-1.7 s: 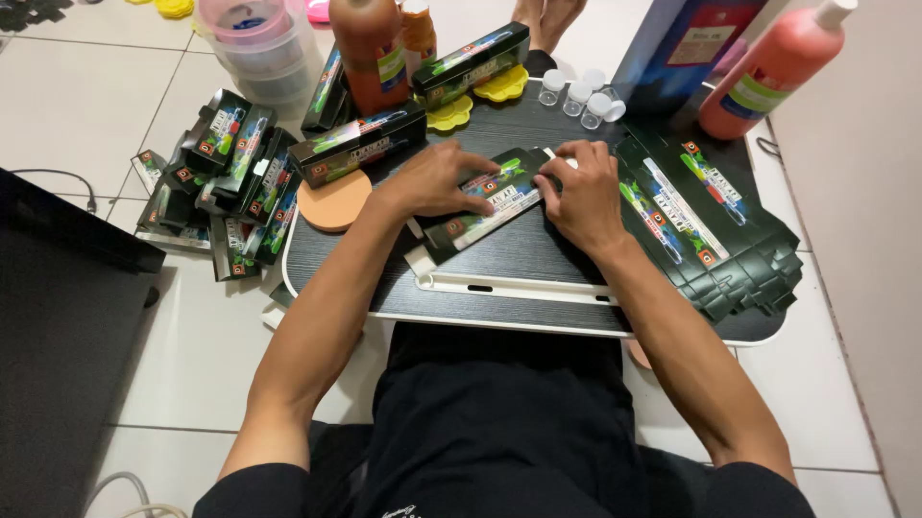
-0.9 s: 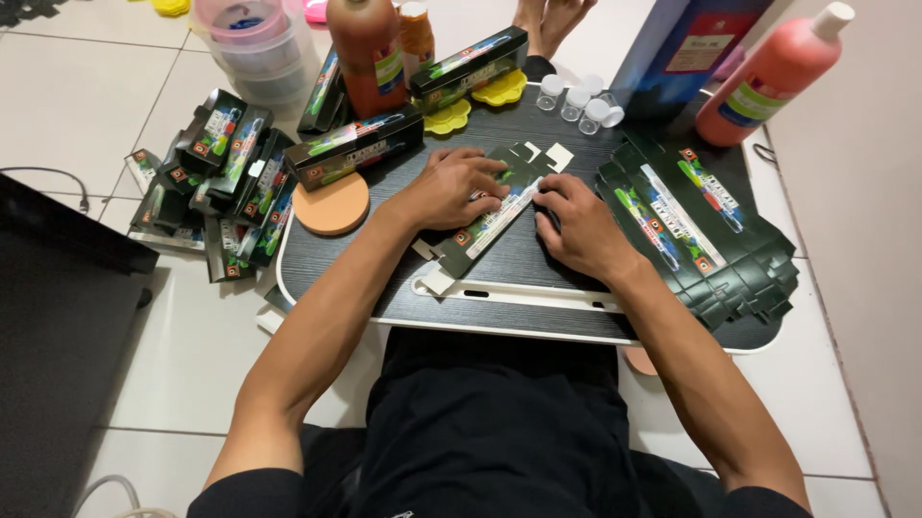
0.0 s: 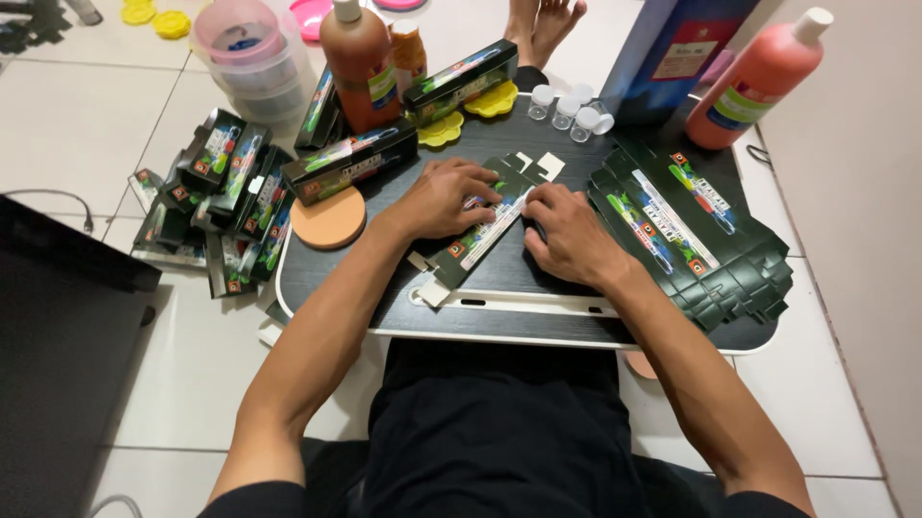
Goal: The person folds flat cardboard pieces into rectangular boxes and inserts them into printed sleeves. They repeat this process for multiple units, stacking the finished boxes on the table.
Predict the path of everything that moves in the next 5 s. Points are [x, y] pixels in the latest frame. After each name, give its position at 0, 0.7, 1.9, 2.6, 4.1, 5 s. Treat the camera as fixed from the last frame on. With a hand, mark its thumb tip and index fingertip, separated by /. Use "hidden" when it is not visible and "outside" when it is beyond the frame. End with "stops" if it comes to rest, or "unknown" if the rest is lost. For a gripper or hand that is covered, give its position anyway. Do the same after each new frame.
left hand: [495, 219]/[497, 204] [495, 220]/[497, 203] [487, 223]/[496, 201] [487, 222]/[494, 202] [486, 220]/[492, 196] [485, 213]/[488, 187]
right hand: [528, 233]/[526, 220] [527, 251]/[512, 231] [492, 285]/[483, 250] [474, 311]/[461, 271] [505, 271]/[491, 253] [521, 232]/[520, 210]

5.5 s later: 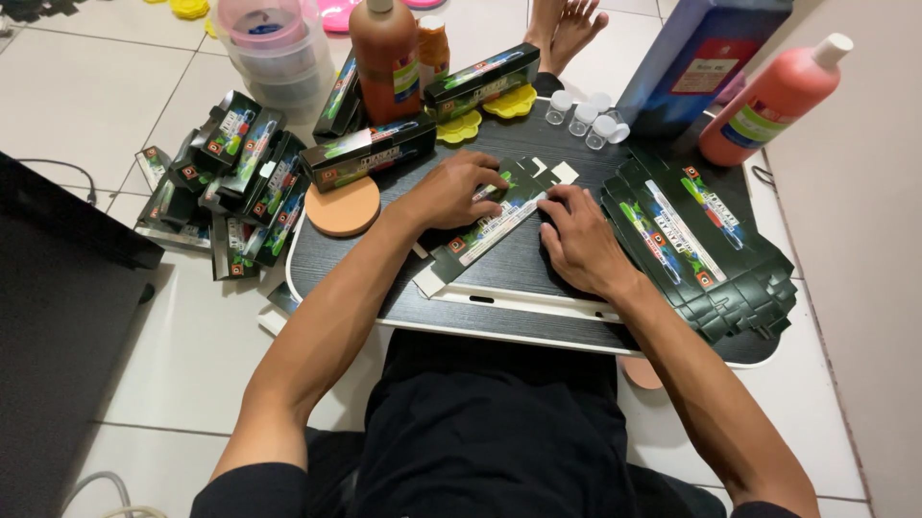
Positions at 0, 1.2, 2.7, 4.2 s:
dark green printed cardboard box blank: [494, 223] [491, 222] [498, 222] [495, 191]
left hand: [499, 211]/[503, 188] [500, 214]/[502, 188] [503, 195]/[484, 141] [507, 220]/[503, 222]
right hand: [544, 226]/[539, 205] [517, 277]/[492, 240] [486, 269]/[508, 214] [536, 220]/[548, 198]

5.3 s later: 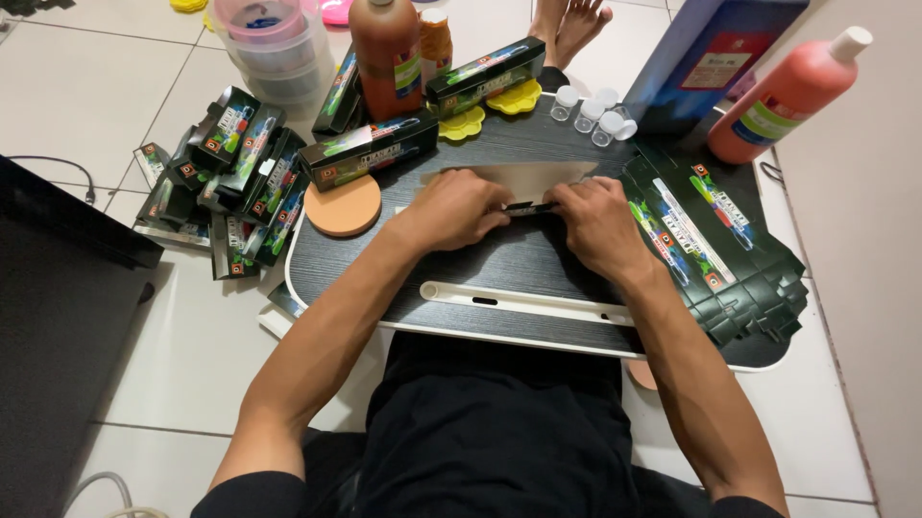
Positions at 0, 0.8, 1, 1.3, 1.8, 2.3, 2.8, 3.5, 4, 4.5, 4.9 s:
dark green printed cardboard box blank: [510, 191] [503, 180] [501, 178] [502, 179] [502, 209] stops
left hand: [503, 220]/[503, 214] [505, 201]/[527, 168] [502, 198]/[519, 181] [510, 211]/[509, 196] [511, 228]/[505, 211] [493, 239]/[496, 195] [493, 243]/[503, 214] [496, 237]/[499, 215] [493, 229]/[497, 215] stops
right hand: [553, 208]/[551, 203] [548, 189]/[549, 173] [545, 195]/[545, 173] [539, 201]/[538, 180] [542, 236]/[536, 215] [548, 234]/[545, 218] [551, 232]/[545, 214] [538, 248]/[521, 226] [503, 281]/[494, 241] [493, 296]/[480, 260] [482, 307]/[469, 272]

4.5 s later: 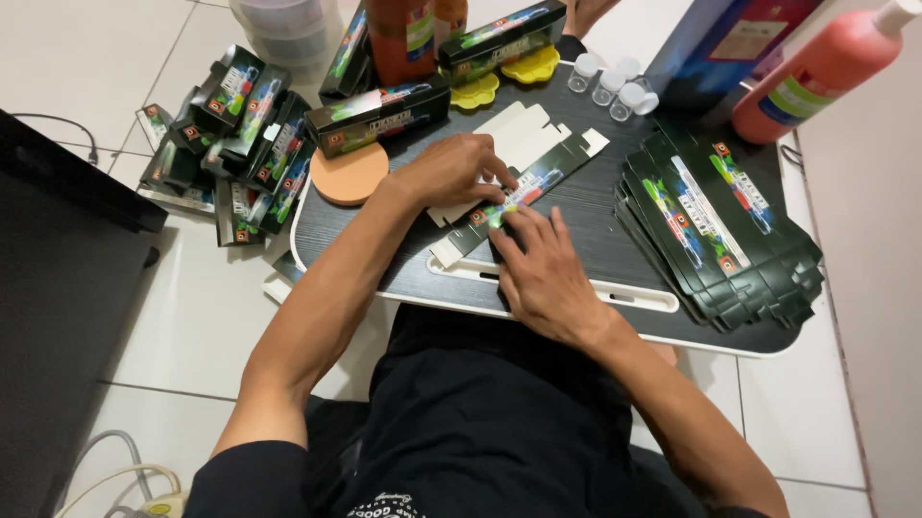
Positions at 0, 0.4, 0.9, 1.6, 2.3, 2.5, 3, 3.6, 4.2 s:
dark green printed cardboard box blank: [514, 183] [517, 182] [520, 180] [518, 182] [518, 182] [519, 181] [518, 187] [517, 152] [517, 152]
left hand: [504, 201]/[510, 187] [505, 200]/[510, 187] [509, 201]/[511, 186] [508, 201]/[512, 186] [508, 201]/[513, 185] [516, 203]/[516, 183] [532, 225]/[522, 161] [505, 193]/[547, 146] [535, 190]/[533, 170]
right hand: [503, 269]/[491, 232] [492, 280]/[479, 243] [514, 264]/[501, 222] [550, 240]/[534, 205] [560, 215]/[559, 176] [567, 205]/[562, 178] [558, 210]/[553, 167] [566, 184]/[577, 141] [564, 180]/[571, 180]

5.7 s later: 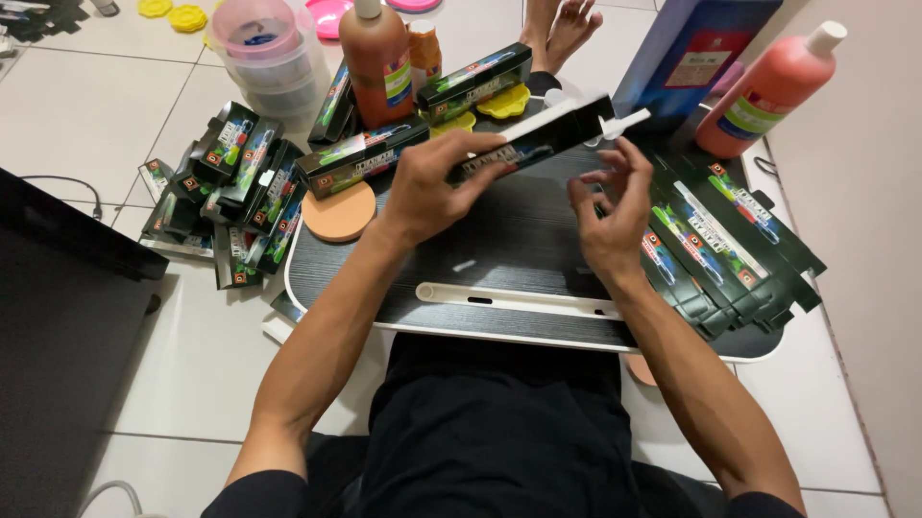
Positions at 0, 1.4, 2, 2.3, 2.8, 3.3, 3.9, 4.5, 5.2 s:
dark green printed cardboard box blank: [530, 141] [537, 173] [519, 184] [510, 190] [509, 193] [513, 185] [532, 170] [555, 150] [544, 165]
left hand: [509, 166]/[510, 138] [518, 177]/[494, 139] [493, 143]/[488, 95] [501, 144]/[489, 137] [476, 129]/[478, 167] [459, 136]/[478, 184] [456, 133]/[482, 111] [546, 155]/[543, 114] [543, 174]/[532, 122]
right hand: [574, 179]/[620, 141] [534, 182]/[555, 160] [520, 190]/[537, 161] [509, 201]/[528, 178] [508, 196]/[527, 178] [517, 189]/[539, 173] [543, 171]/[557, 162] [561, 141]/[570, 144] [561, 152]/[562, 174]

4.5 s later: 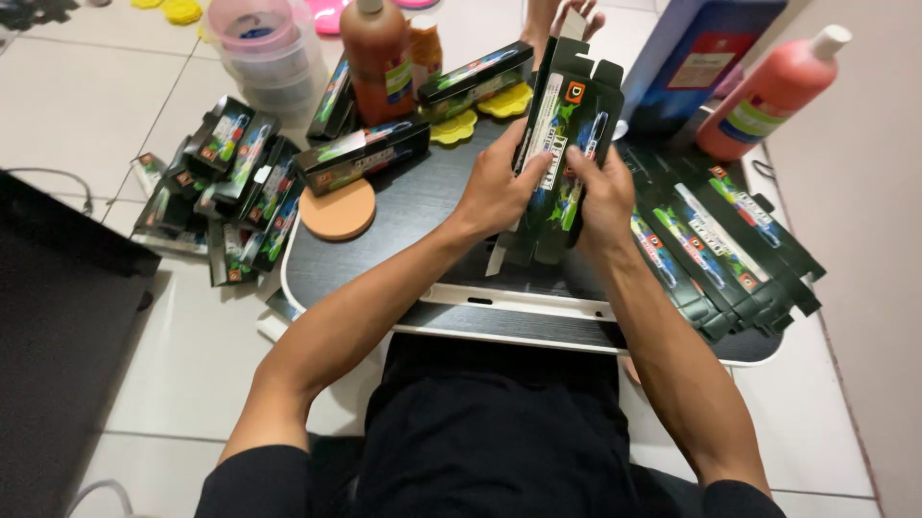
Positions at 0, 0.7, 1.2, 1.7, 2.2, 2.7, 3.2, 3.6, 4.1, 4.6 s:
dark green printed cardboard box blank: [559, 151] [548, 166] [551, 178] [544, 176] [565, 156] [567, 192] [575, 193] [585, 191] [586, 186] [557, 196]
left hand: [550, 156]/[547, 114] [547, 175]/[537, 122] [555, 195]/[542, 135] [544, 199]/[542, 130] [543, 206]/[550, 127] [569, 200]/[556, 194] [559, 230]/[547, 226] [532, 238]/[530, 231] [525, 237]/[526, 218] [541, 210]/[543, 220]
right hand: [565, 142]/[574, 145] [565, 153]/[565, 175] [563, 161]/[579, 152] [561, 154]/[578, 133] [577, 145]/[582, 116] [593, 144]/[588, 121] [603, 134]/[600, 137] [629, 131]/[632, 130] [636, 129]/[639, 127] [615, 136]/[610, 134]

